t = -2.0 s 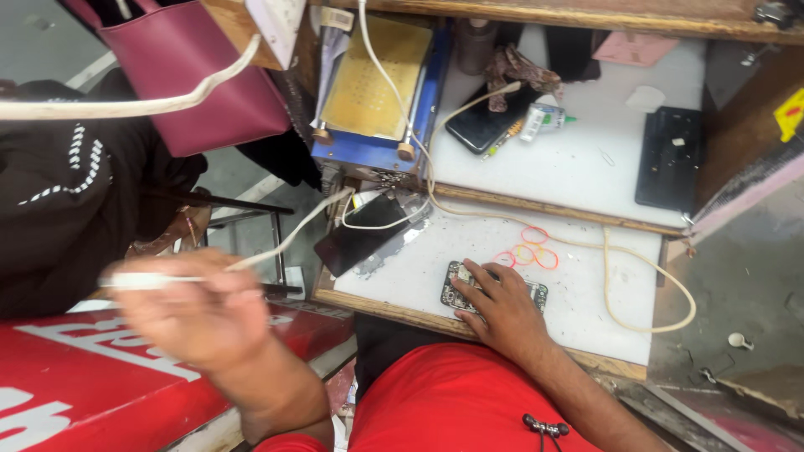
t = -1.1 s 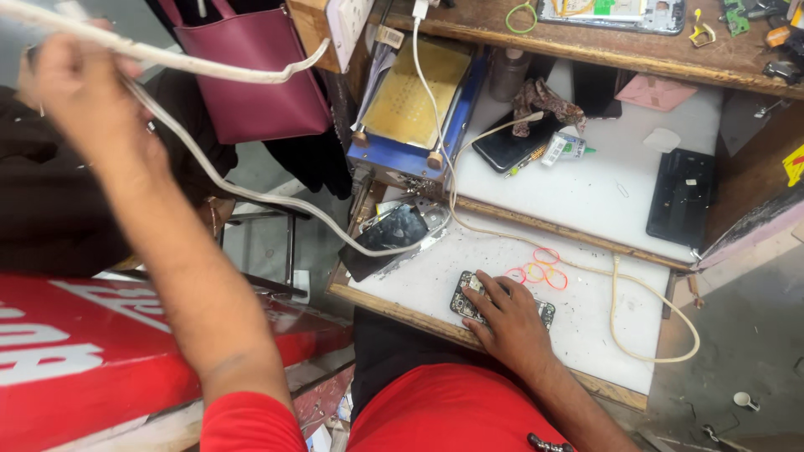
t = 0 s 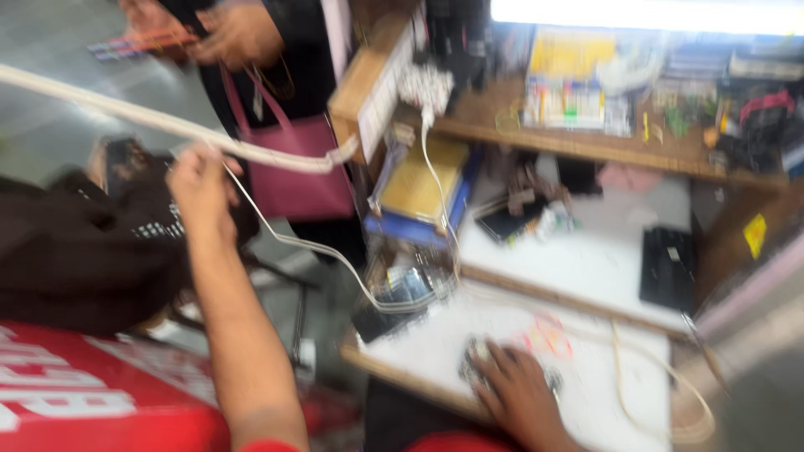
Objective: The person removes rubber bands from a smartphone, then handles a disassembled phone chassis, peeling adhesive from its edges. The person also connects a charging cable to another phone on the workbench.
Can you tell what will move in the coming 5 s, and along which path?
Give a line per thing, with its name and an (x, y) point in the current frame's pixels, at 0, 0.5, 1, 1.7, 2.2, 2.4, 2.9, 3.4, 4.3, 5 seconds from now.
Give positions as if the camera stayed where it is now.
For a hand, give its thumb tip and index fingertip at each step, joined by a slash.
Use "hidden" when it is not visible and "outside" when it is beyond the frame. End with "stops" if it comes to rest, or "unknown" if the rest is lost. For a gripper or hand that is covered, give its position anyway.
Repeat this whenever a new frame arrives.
white charging cable: (381, 306) (378, 299) (378, 303) (384, 280) (405, 279) stops
disassembled phone chassis: (507, 372) (507, 372) (507, 372) (511, 352) (520, 351) (524, 352) (535, 354) (541, 353) (532, 344) (531, 342)
left hand: (212, 143)/(222, 149) (219, 138)/(224, 132) (232, 144)/(241, 143) (280, 204)/(263, 183) (462, 294)/(463, 278) (487, 296)/(494, 293) (498, 310)/(502, 289) (507, 298)/(511, 286) (510, 312)/(510, 308) (508, 313)/(506, 308)
right hand: (475, 385)/(474, 352) (474, 375)/(478, 346) (477, 374)/(479, 349) (478, 371)/(481, 343) (534, 337)/(510, 309) (556, 338)/(513, 309) (575, 332)/(525, 324) (575, 336)/(541, 318) (529, 358)/(525, 323) (537, 346)/(528, 322)

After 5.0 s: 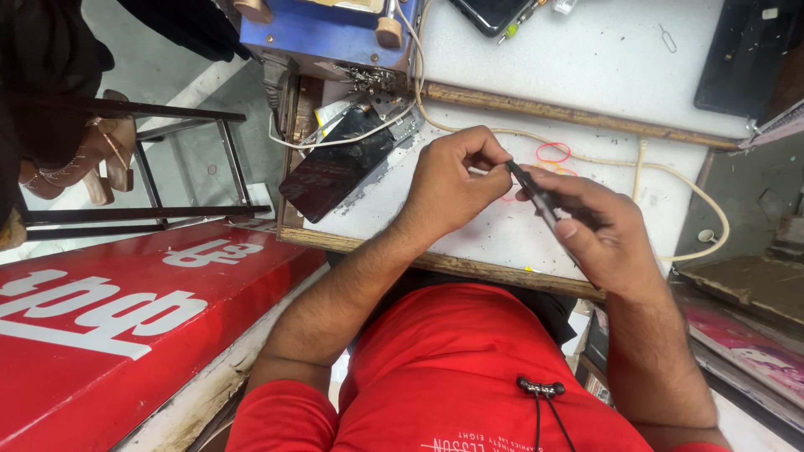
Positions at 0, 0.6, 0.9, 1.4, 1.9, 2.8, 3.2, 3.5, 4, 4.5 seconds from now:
disassembled phone chassis: (548, 212) (554, 230) (560, 223) (566, 216) (540, 202) (548, 207) (533, 186) (538, 216) (555, 225) (543, 238)
left hand: (510, 168)/(507, 161) (515, 170)/(509, 168) (515, 165)/(513, 155) (505, 154)/(493, 154) (509, 160)/(511, 146) (496, 158)/(503, 147) (494, 151)/(493, 143) (498, 157)/(499, 157) (515, 169)/(515, 162) (507, 184)/(512, 172)
right hand: (562, 224)/(541, 179) (569, 227)/(540, 179) (589, 216)/(554, 172) (612, 206)/(558, 169) (550, 219)/(541, 171) (565, 185)/(534, 157) (540, 201)/(529, 160) (546, 209)/(526, 166) (612, 204)/(550, 170) (574, 234)/(548, 188)

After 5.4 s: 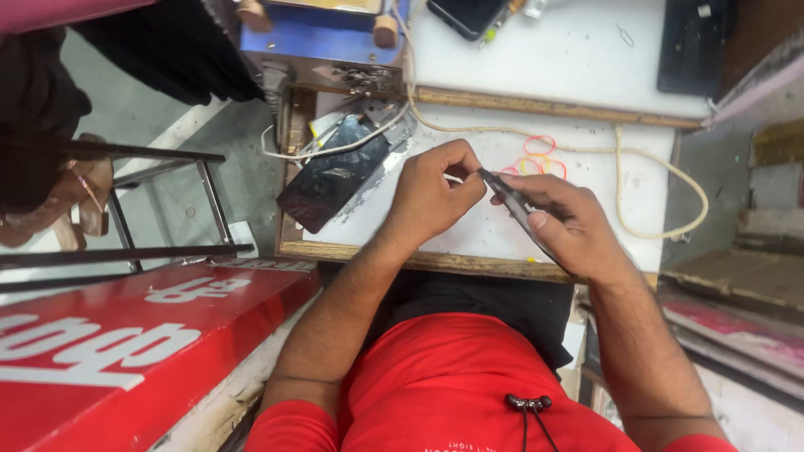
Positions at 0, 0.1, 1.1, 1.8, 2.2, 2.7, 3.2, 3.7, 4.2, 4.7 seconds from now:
disassembled phone chassis: (524, 216) (528, 220) (566, 189) (589, 184) (589, 185) (581, 190) stops
left hand: (483, 177)/(475, 178) (485, 177)/(477, 178) (497, 237)/(499, 220) (517, 230)/(505, 233) (516, 228)/(508, 223) (523, 206)/(525, 182) (526, 193)/(528, 180) (523, 182)/(526, 188) (530, 189)/(530, 183) (524, 193)/(531, 175)
right hand: (535, 217)/(512, 183) (532, 212)/(509, 181) (636, 158)/(547, 135) (659, 169)/(575, 140) (660, 174)/(576, 143) (644, 185)/(562, 157) (638, 185)/(562, 158) (640, 190)/(565, 157) (637, 194)/(566, 158) (642, 190)/(570, 153)

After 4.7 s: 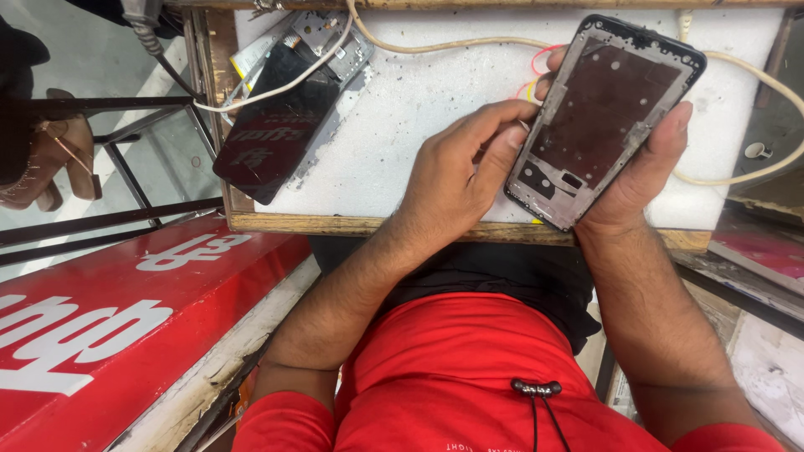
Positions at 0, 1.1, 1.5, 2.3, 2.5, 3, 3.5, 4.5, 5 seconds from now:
disassembled phone chassis: (603, 122) (632, 114) (634, 116) (624, 120) (624, 122) (637, 119) (622, 119) (423, 102) (430, 127)
left hand: (521, 134)/(532, 107) (520, 173)/(524, 162) (514, 176)/(526, 154) (514, 177)/(518, 161) (515, 175)/(514, 165) (512, 180)/(514, 158) (505, 192)/(519, 164) (445, 160)/(480, 94) (412, 222)/(490, 120)
right hand: (694, 120)/(592, 69) (737, 104)/(615, 67) (738, 115)/(619, 71) (717, 140)/(608, 76) (716, 143)/(606, 78) (738, 129)/(629, 67) (724, 102)/(626, 62) (496, 178)/(493, 147) (517, 167)/(496, 149)

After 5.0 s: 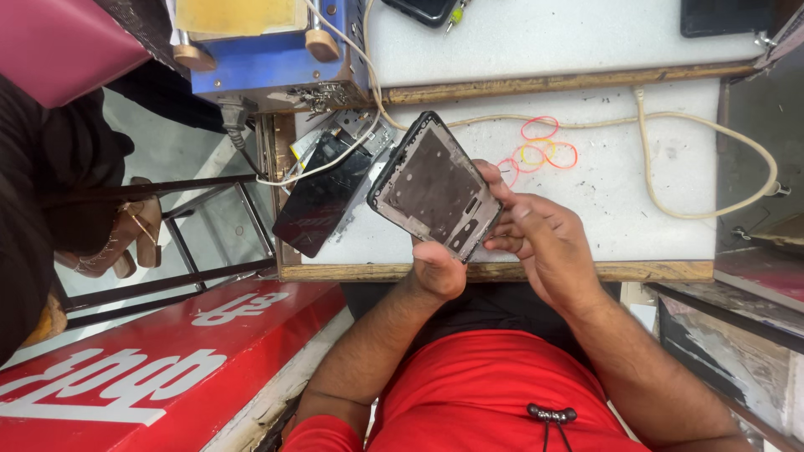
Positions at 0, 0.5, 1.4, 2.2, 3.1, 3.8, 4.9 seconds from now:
disassembled phone chassis: (436, 187) (444, 201) (540, 277) (452, 196) (515, 262) (441, 203) (431, 203)
left hand: (424, 262)/(486, 178) (440, 276)/(491, 180) (536, 316)/(538, 242) (439, 272)/(489, 187) (527, 297)/(515, 230) (442, 281)/(473, 183) (434, 275)/(477, 187)
right hand: (516, 214)/(497, 200) (516, 214)/(498, 203) (511, 230)/(515, 228) (500, 224)/(501, 213) (499, 226)/(513, 214) (495, 215)/(498, 200) (507, 221)/(509, 218)

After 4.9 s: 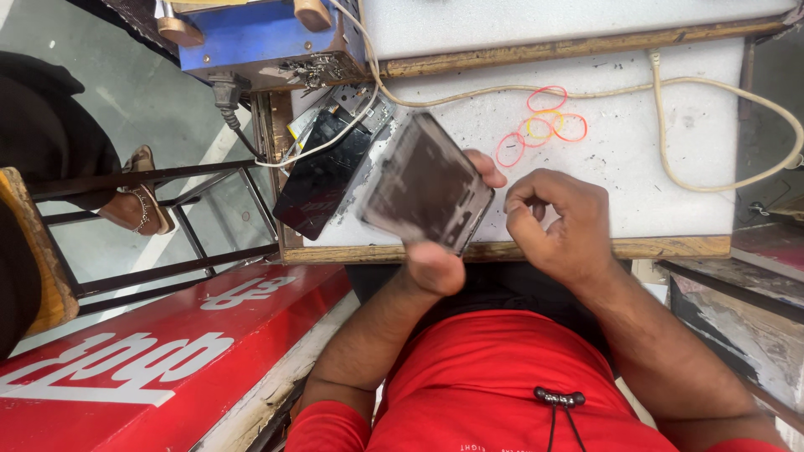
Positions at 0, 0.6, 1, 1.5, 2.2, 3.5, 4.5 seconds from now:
disassembled phone chassis: (427, 185) (467, 190) (472, 213) (545, 273) (436, 236) (495, 247) (438, 180)
left hand: (431, 260)/(477, 167) (443, 267)/(513, 188) (454, 289)/(506, 187) (532, 321)/(538, 232) (464, 288)/(469, 192) (505, 295)/(492, 211) (434, 256)/(494, 162)
right hand: (510, 203)/(512, 199) (516, 223)/(516, 220) (511, 215)/(505, 217) (518, 218)/(523, 211) (502, 225)/(507, 228) (495, 192)/(509, 183) (514, 199)/(501, 186)

